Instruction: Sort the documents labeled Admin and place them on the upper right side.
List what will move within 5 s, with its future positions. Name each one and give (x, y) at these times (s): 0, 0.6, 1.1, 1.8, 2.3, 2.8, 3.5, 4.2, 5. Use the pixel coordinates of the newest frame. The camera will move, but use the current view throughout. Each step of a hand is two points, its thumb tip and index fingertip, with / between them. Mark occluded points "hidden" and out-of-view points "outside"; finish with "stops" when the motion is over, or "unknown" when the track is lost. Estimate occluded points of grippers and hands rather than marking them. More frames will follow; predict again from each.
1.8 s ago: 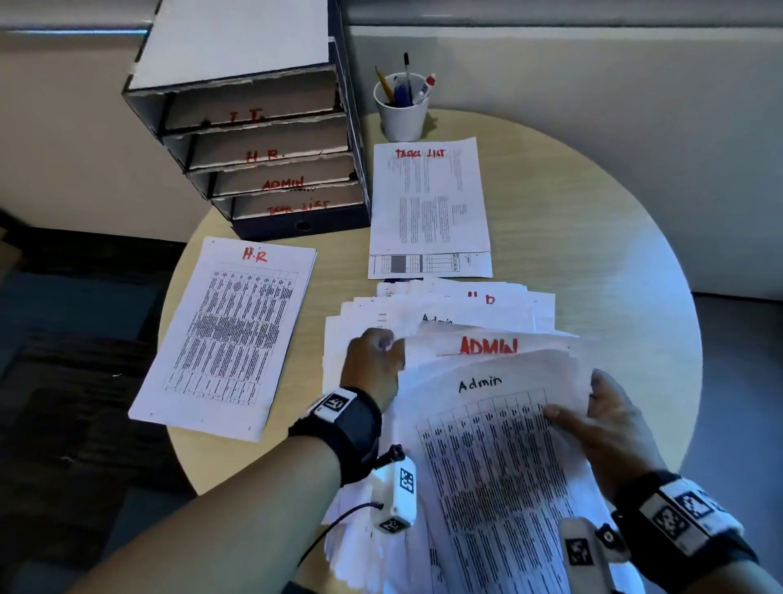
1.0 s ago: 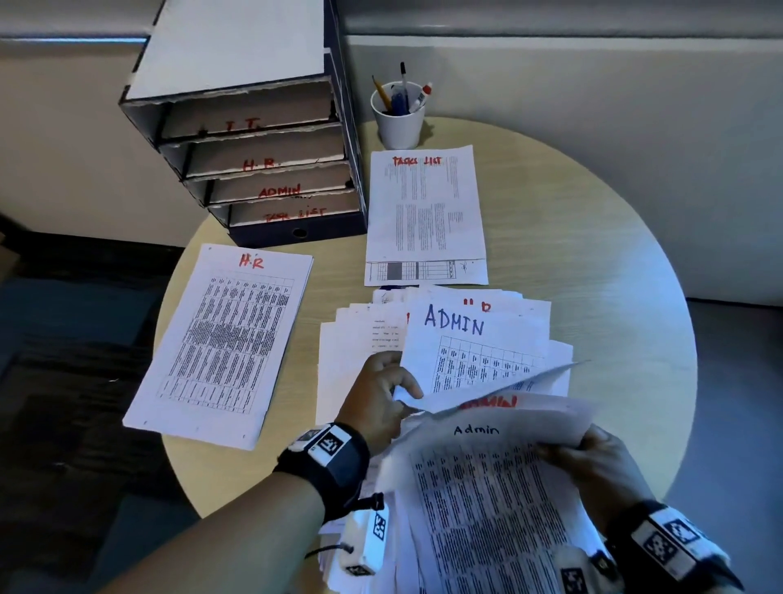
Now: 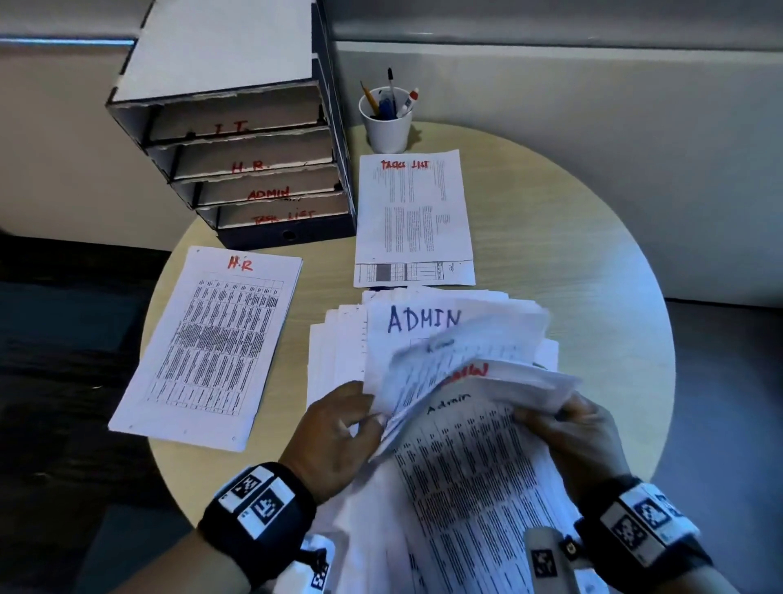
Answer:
stack of Admin documents: (480, 478) (456, 469) (478, 479) (461, 475) (468, 478) (475, 480) (446, 403) (406, 296) (408, 353)
stack of IT documents: hidden hidden hidden (445, 321) (397, 358) (347, 397) (360, 443) (393, 564) (393, 564)
left hand: (380, 413)/(391, 422) (362, 417)/(375, 400) (361, 394)/(348, 377) (362, 418)/(375, 393) unknown
right hand: (510, 417)/(521, 386) (502, 401)/(508, 405) (536, 428)/(533, 418) (510, 411)/(504, 381) unknown

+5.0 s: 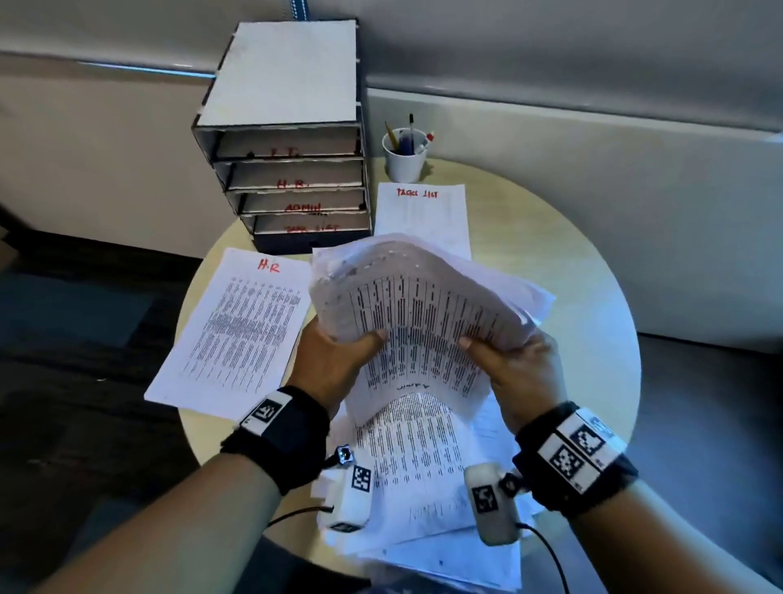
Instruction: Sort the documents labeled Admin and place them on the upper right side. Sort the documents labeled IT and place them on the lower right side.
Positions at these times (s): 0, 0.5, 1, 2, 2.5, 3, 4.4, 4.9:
stack of Admin documents: (422, 331) (420, 328) (455, 308) (543, 232) (521, 246) stops
stack of IT documents: (416, 465) (416, 465) (416, 465) (416, 465) (416, 465) (416, 465) (441, 424) (500, 452)
left hand: (387, 335)/(379, 304) (390, 334)/(382, 302) (382, 320)/(380, 315) (309, 400)/(318, 367) unknown
right hand: (458, 340)/(470, 335) (455, 332)/(465, 319) (529, 296)/(567, 249) (593, 255)/(590, 257) (528, 282)/(540, 259) (512, 299)/(518, 272) (505, 465)/(508, 461) (541, 508)/(543, 497)

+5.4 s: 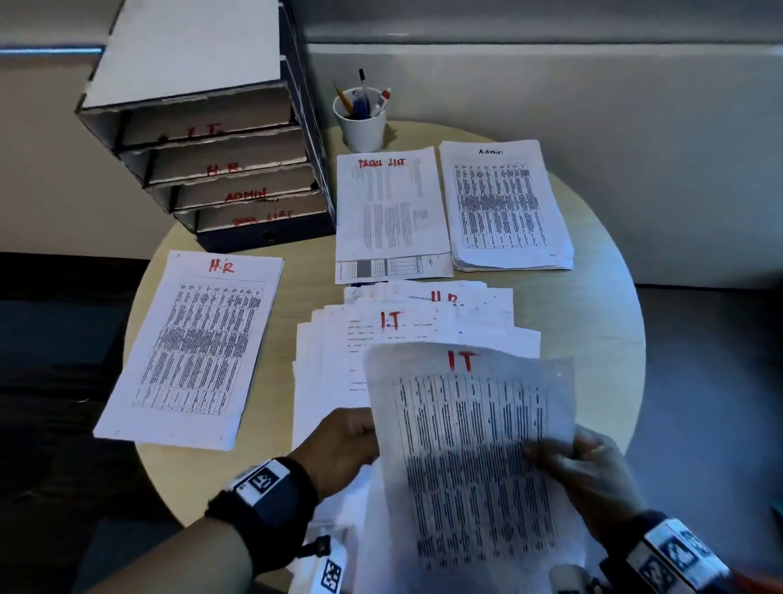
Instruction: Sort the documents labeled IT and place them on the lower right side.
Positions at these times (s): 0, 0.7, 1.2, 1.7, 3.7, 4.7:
stack of IT documents: (471, 465) (471, 465) (475, 489) (459, 472) (472, 485) (426, 402)
left hand: (395, 439)/(397, 447) (351, 390)/(329, 385) (360, 396)/(347, 400) (373, 443)/(345, 444) (360, 456)/(365, 448) (383, 369)/(402, 339)
right hand: (537, 407)/(524, 418) (513, 456)/(529, 404) unknown

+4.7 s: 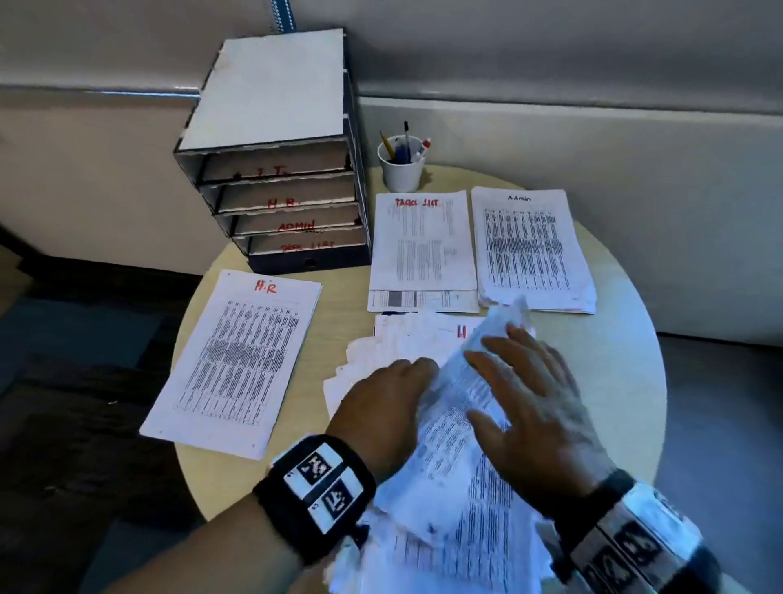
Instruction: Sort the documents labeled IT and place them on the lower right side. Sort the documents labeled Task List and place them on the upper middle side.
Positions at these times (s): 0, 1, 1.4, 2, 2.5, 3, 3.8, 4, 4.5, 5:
stack of IT documents: (450, 429) (457, 315) (445, 396) (440, 373) (627, 471) (691, 437) (582, 422) (580, 412) stops
stack of Task List documents: (483, 527) (483, 527) (483, 527) (483, 527) (483, 527) (483, 527) (483, 527) (483, 527) (378, 484) (366, 476)
left hand: (414, 393)/(433, 367) (375, 325)/(371, 297) (407, 370)/(381, 334) (373, 375)/(379, 368) (520, 392)/(553, 367) (563, 541)/(577, 510) (468, 532)/(476, 500) (475, 499)/(487, 453) (343, 435)/(321, 419) (365, 415)/(363, 372)
right hand: (478, 411)/(476, 351) (529, 359)/(532, 363) (489, 395)/(490, 398) (520, 401)/(546, 367) (671, 445)/(692, 457) (756, 494)/(755, 500) (639, 457)/(643, 456) (644, 448)/(684, 446) (431, 467)/(463, 434) (426, 460)/(465, 415)

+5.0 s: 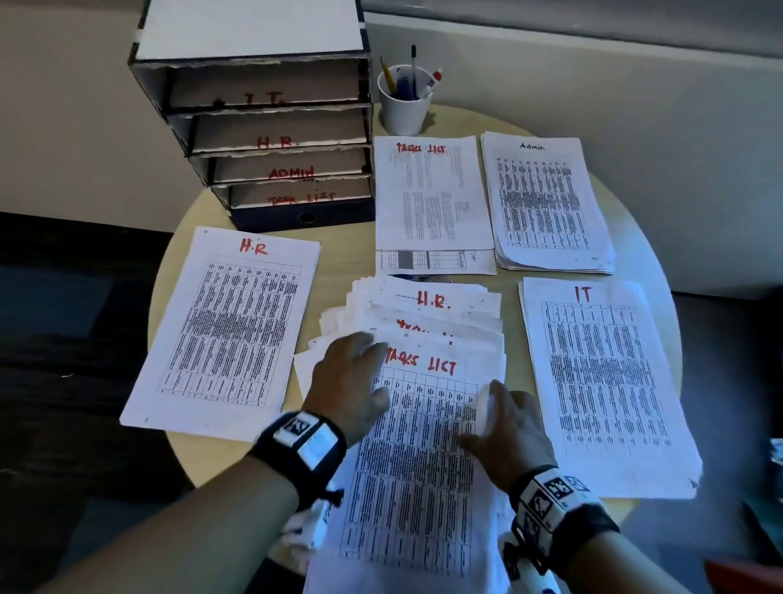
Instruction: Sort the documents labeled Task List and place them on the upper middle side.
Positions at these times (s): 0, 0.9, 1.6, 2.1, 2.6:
stack of Task List documents: (410, 463) (454, 462) (472, 478) (485, 504) (468, 474)
left hand: (389, 391)/(383, 344) (383, 352)/(378, 353) (389, 359)/(393, 368) (382, 345)/(385, 331) (387, 333)/(373, 346)
right hand: (456, 434)/(492, 384) (504, 385)/(528, 409) (509, 414)/(529, 415) (546, 439)/(542, 426) (501, 414)/(501, 399)

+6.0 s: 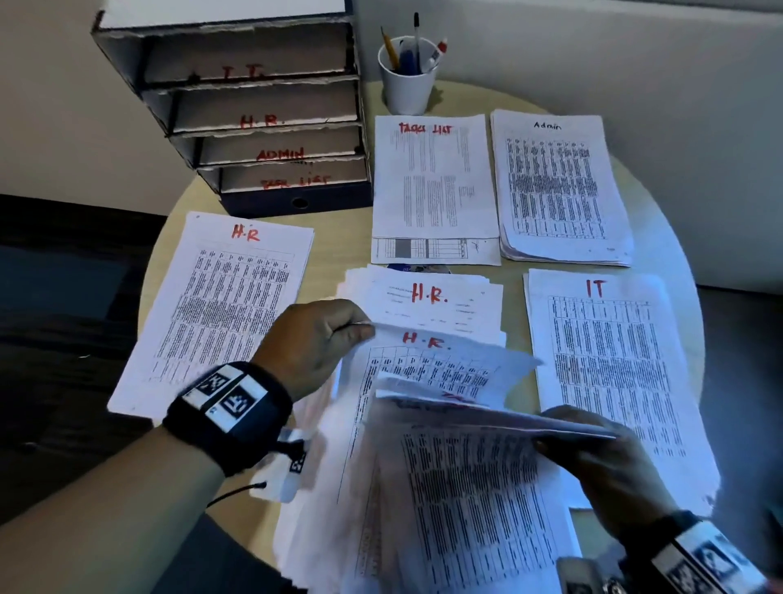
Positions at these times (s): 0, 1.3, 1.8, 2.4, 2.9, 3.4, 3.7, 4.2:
stack of Task List documents: hidden (464, 483) (510, 517) (459, 469) (433, 440) (442, 418) (473, 447) (414, 303)
sheet labeled H.R.: (410, 374) outside stops
left hand: (371, 329)/(364, 336) (369, 400)/(373, 388) (354, 366)/(327, 389) (363, 375)/(368, 384) (388, 394)/(387, 377) (396, 363)/(398, 366) (387, 328)/(419, 330) (334, 314)/(314, 273)

